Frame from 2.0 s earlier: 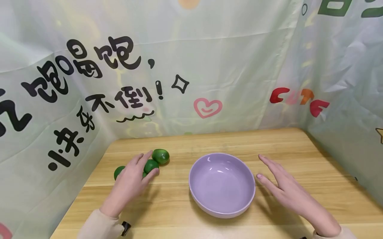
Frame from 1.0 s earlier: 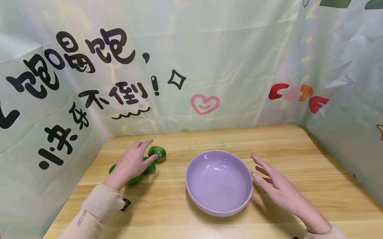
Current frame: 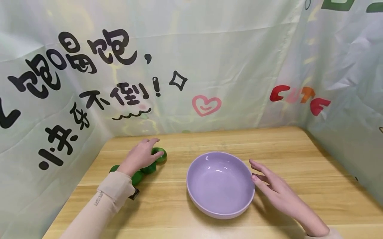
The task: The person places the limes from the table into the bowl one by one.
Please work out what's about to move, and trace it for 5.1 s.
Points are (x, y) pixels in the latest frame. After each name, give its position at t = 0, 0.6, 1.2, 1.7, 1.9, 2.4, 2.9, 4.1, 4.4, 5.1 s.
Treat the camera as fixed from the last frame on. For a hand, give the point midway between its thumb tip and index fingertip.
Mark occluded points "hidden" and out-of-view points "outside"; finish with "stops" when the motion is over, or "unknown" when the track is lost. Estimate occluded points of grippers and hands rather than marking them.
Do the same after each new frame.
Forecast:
large glossy green lime: (158, 155) (158, 155) (158, 155) (159, 155) (159, 155) (160, 155) (162, 154) (175, 152) (178, 153) (185, 154)
left hand: (163, 146) (165, 150) (166, 151) (166, 153) (166, 153) (167, 154) (169, 152) (183, 152) (186, 152) (194, 153)

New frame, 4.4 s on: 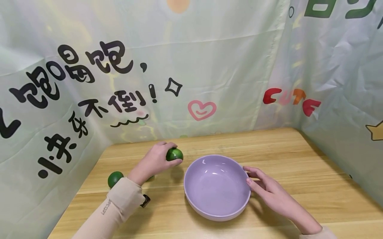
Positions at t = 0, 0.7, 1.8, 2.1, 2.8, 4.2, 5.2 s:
large glossy green lime: (174, 156) (181, 157) (198, 160) (202, 163) (212, 164) (226, 175) (227, 179)
left hand: (183, 155) (190, 156) (208, 162) (212, 164) (222, 166) (236, 178) (237, 182)

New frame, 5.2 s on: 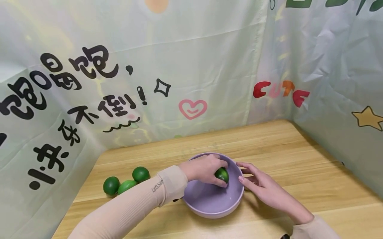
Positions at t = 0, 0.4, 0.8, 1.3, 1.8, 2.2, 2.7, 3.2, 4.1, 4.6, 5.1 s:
left hand: (230, 179) (229, 179) (228, 175) (223, 166) (210, 155) (196, 150) (181, 152) (170, 157) (155, 161) (151, 165) (149, 168)

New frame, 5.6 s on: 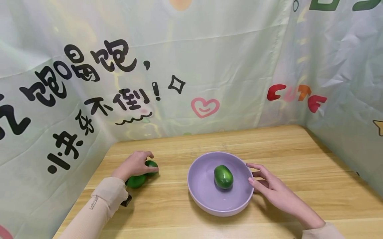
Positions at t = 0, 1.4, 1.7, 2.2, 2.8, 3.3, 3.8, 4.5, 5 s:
dark green lime: (151, 168) (151, 167) (151, 168) (153, 167) (155, 165) (157, 162) (161, 156) (168, 149) (175, 147)
left hand: (159, 165) (159, 168) (160, 167) (161, 167) (163, 167) (165, 164) (168, 159) (175, 152) (183, 151)

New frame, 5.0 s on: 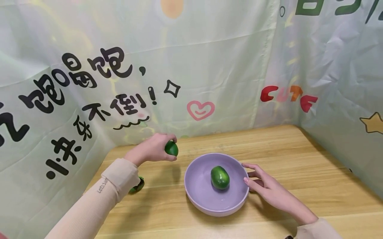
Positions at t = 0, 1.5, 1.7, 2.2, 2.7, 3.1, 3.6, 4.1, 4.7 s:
dark green lime: (171, 149) (190, 152) (193, 154) (199, 158) (206, 164) (211, 169) (213, 171) (209, 173) (209, 175)
left hand: (179, 152) (197, 155) (200, 157) (206, 162) (213, 169) (218, 174) (219, 176) (215, 176) (216, 176)

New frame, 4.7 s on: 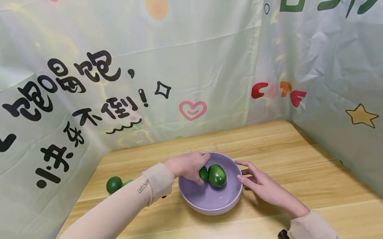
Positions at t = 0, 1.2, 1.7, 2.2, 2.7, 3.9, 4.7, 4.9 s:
left hand: (209, 175) (208, 178) (200, 172) (186, 162) (168, 160) (132, 163) (116, 171) (115, 174)

